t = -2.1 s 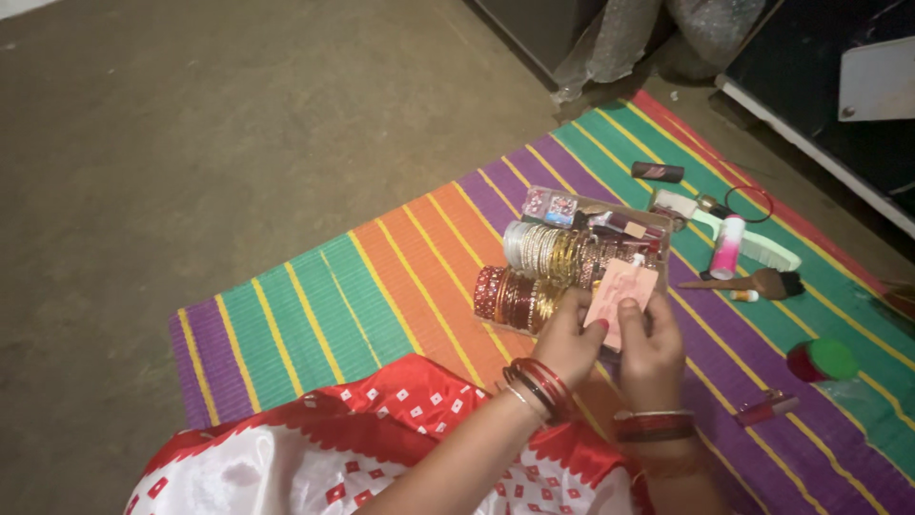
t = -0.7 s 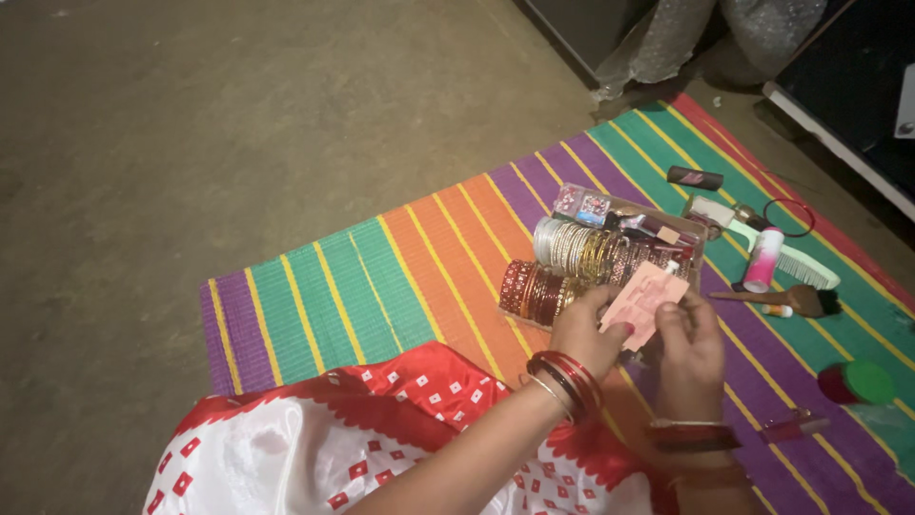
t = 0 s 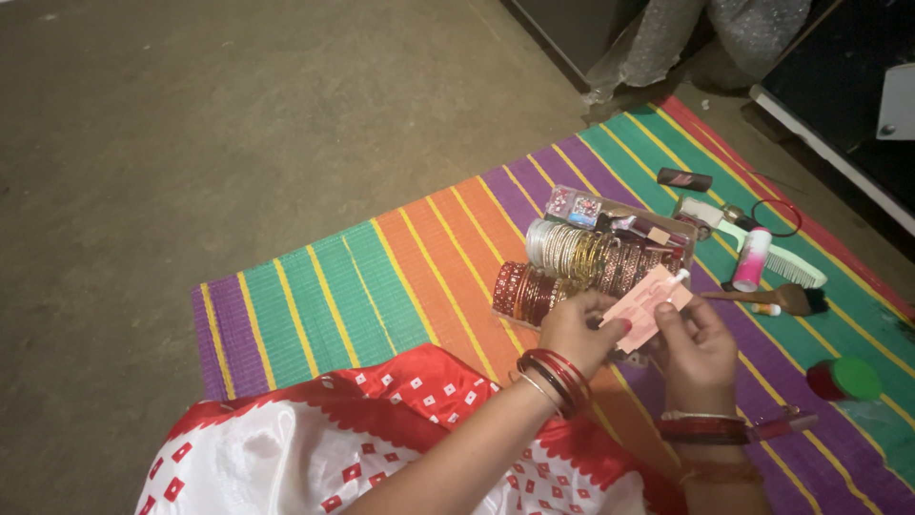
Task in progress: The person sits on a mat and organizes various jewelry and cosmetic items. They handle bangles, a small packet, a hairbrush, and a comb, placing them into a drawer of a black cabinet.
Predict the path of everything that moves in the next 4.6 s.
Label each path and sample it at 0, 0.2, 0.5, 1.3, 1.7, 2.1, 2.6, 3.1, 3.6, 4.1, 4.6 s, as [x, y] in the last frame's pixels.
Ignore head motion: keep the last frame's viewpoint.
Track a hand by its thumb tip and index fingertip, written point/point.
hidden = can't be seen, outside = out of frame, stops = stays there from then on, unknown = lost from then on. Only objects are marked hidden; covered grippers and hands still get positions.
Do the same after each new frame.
small pink packet: [646, 308] [640, 301] [642, 301] [693, 347] [690, 345] hidden hidden hidden hidden hidden hidden
tray of silver, gold and copper bangles: [603, 257] [603, 257] [603, 257] [603, 257] [603, 257] [603, 257] [615, 263] [619, 265] [617, 267] [621, 265] [626, 267]
left hand: [630, 321]/[618, 301] [620, 317]/[612, 301] [624, 321]/[617, 302] [605, 310]/[615, 289] [591, 302]/[600, 284] [542, 253]/[543, 238] [534, 209]/[531, 220] [548, 223]/[539, 239] [548, 231]/[537, 253] [550, 229]/[542, 248] [554, 229]/[544, 251]
right hand: [664, 307]/[660, 288] [651, 311]/[650, 288] [648, 312]/[652, 284] [698, 354]/[730, 339] [701, 350]/[741, 335] [675, 330]/[693, 315] [691, 298]/[714, 282] [695, 299]/[702, 286] [688, 305]/[695, 298] [699, 303]/[710, 285] [703, 305]/[707, 272]

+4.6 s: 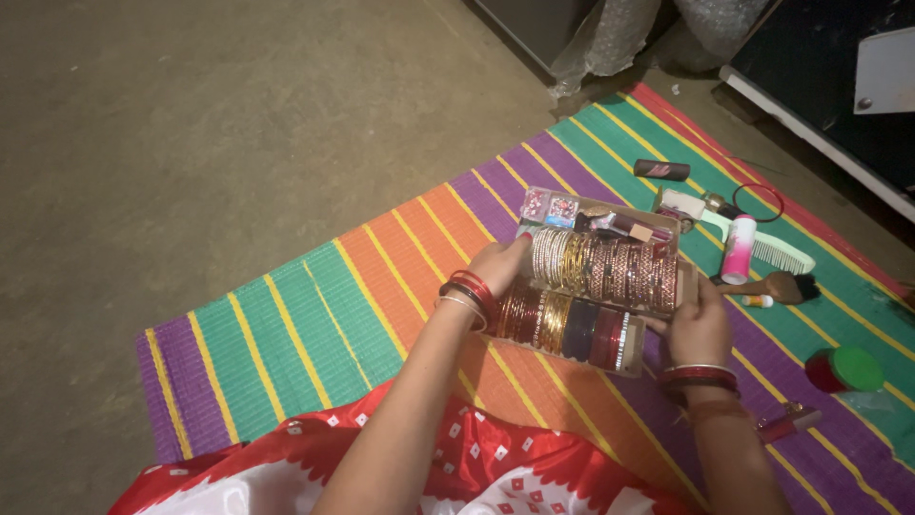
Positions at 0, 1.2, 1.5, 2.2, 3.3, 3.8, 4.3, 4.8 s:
tray of silver, gold and copper bangles: [603, 269] [616, 253] [622, 240] [842, 224] hidden hidden outside outside
left hand: [526, 234]/[518, 257] [526, 221]/[519, 220] [551, 215]/[535, 212] [707, 268]/[624, 74] unknown
right hand: [686, 301]/[686, 266] [703, 298]/[708, 265] [719, 270]/[718, 254] outside unknown

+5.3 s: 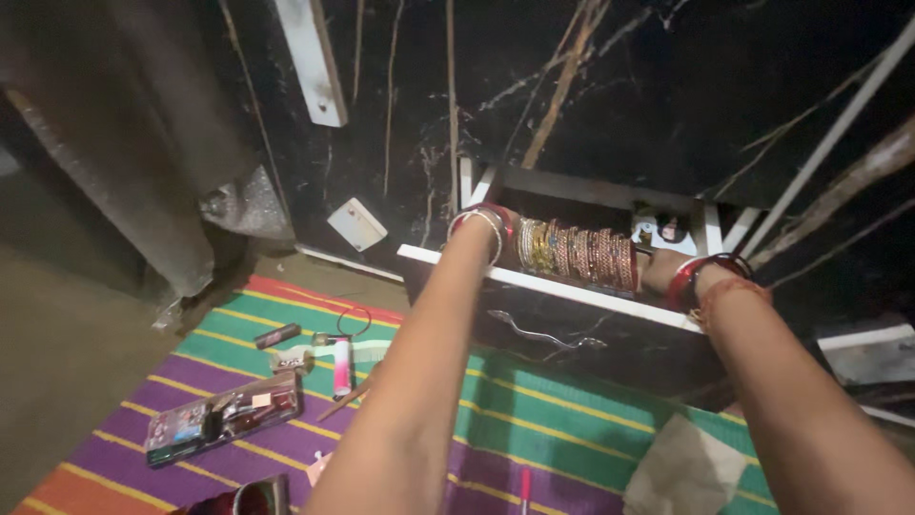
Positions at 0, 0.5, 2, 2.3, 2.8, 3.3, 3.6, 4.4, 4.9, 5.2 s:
tray of silver, gold and copper bangles: [572, 253] [569, 255] [566, 238] [563, 240] [562, 235] [561, 235] [560, 231] [572, 199] [577, 194] [582, 198]
left hand: [526, 222]/[486, 225] [534, 220]/[494, 222] [534, 235]/[500, 235] [526, 235]/[496, 231] [521, 240]/[496, 232] [535, 243]/[519, 235] [534, 245]/[522, 235] [546, 225]/[540, 215] [553, 253]/[537, 229] [573, 243]/[556, 226]
right hand: [632, 269]/[649, 276] [632, 272]/[642, 252] [634, 271]/[628, 264] [632, 271]/[610, 282] [627, 288]/[599, 287] [587, 268]/[578, 274] [572, 272]/[562, 273] [573, 247]/[572, 229] [577, 239]/[585, 224] [589, 249]/[587, 244]

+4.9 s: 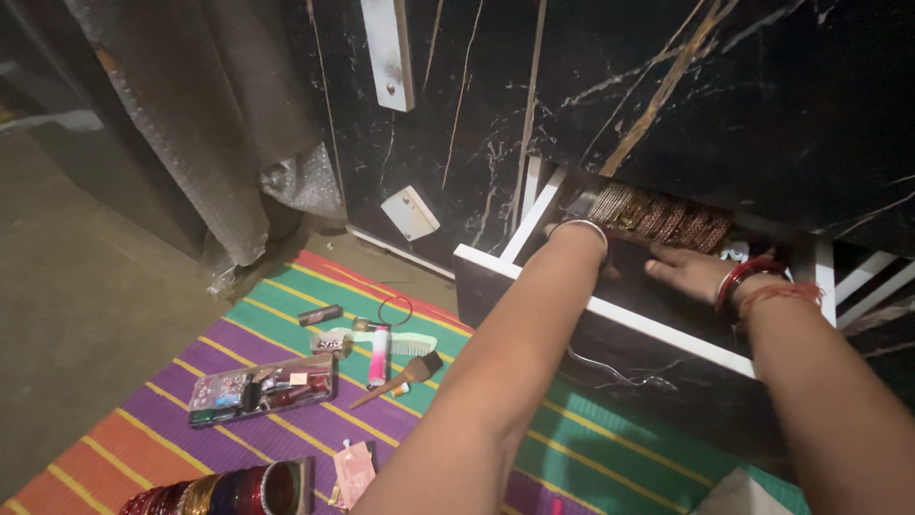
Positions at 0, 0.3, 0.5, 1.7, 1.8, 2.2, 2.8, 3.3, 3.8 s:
black drawer with white edges: [618, 366] [618, 366] [618, 366] [629, 382] [628, 381] [621, 364] stops
left hand: [616, 278]/[599, 248] [643, 271]/[624, 248] [627, 288]/[620, 267] [609, 362]/[625, 344] [606, 362]/[620, 345] [605, 357]/[620, 308] [631, 370]/[625, 275] [636, 378]/[610, 270] [628, 376]/[599, 270]
right hand: [645, 265]/[655, 247] [660, 280]/[656, 272] [681, 308]/[683, 307] [689, 400]/[680, 362] [687, 402]/[679, 363] [675, 393]/[693, 326] [650, 385]/[732, 320] [638, 383]/[722, 322] [633, 385]/[711, 324]

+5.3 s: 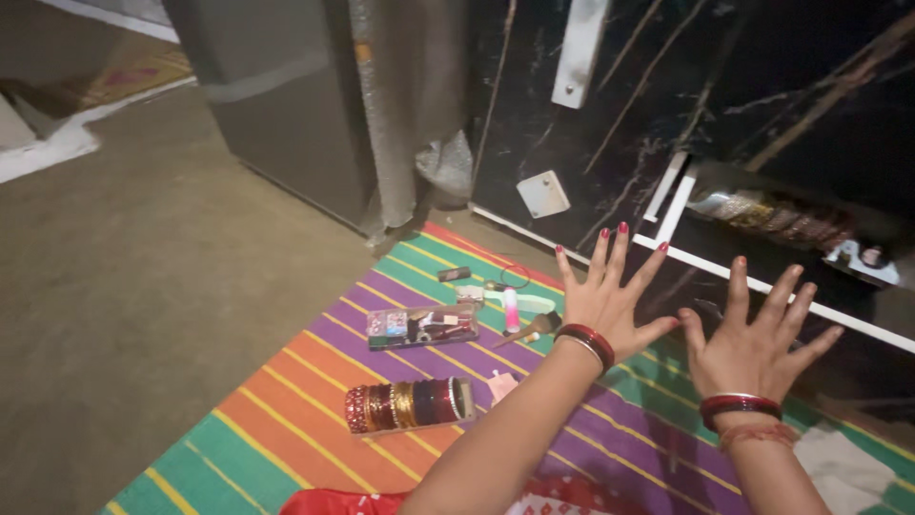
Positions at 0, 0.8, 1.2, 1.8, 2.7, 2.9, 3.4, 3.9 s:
tray of red, gold and navy bangles: [409, 405] [409, 405] [409, 405] [410, 418] [423, 414] [441, 399] [512, 333] [651, 267]
left hand: [675, 325]/[665, 241] [557, 330]/[535, 259] [483, 353]/[451, 293] [366, 373]/[337, 391] [354, 369]/[374, 407] [381, 353]/[373, 388] [447, 279]/[438, 317] [592, 185]/[561, 227]
right hand: [682, 308]/[744, 260] [555, 323]/[593, 270] [485, 351]/[512, 305] [466, 396]/[467, 390] [489, 399]/[493, 398] [506, 385]/[510, 381] [585, 328]/[595, 332] [732, 289]/[747, 287]

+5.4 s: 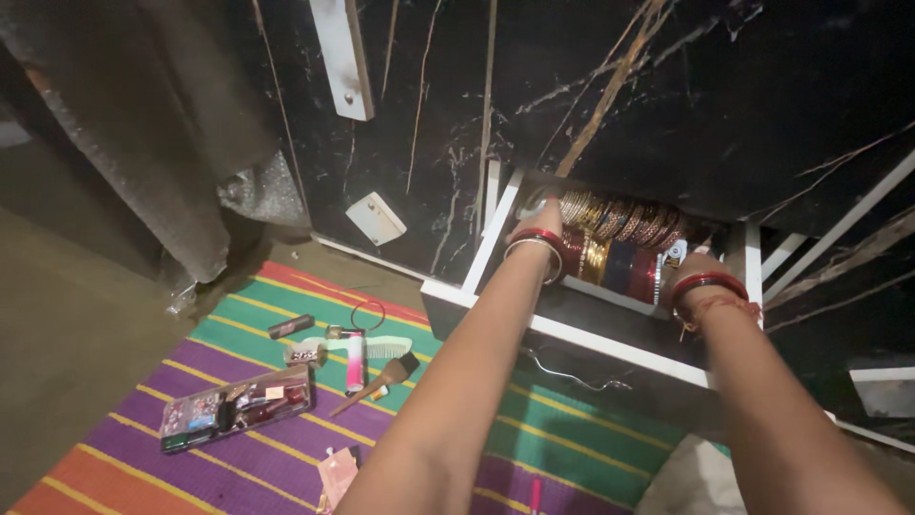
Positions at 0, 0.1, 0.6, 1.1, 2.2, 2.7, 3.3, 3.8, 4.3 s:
tray of red, gold and navy bangles: [606, 265] [602, 266] [591, 267] [584, 266] [606, 257] [611, 260] [607, 257] [589, 268] [589, 268]
left hand: [548, 200]/[531, 240] [548, 198]/[529, 233] [546, 205]/[519, 232] [585, 244]/[505, 214] [555, 252]/[556, 201] [548, 243]/[556, 197] [561, 253]/[545, 201] [577, 263]/[540, 220] [512, 307]/[489, 240]
right hand: [679, 286]/[691, 277] [672, 294]/[689, 279] [650, 296]/[648, 278] [645, 292]/[653, 262] [648, 288]/[668, 247] [646, 305]/[684, 235] [665, 296]/[700, 243] [640, 296]/[685, 269] [558, 311]/[605, 271]

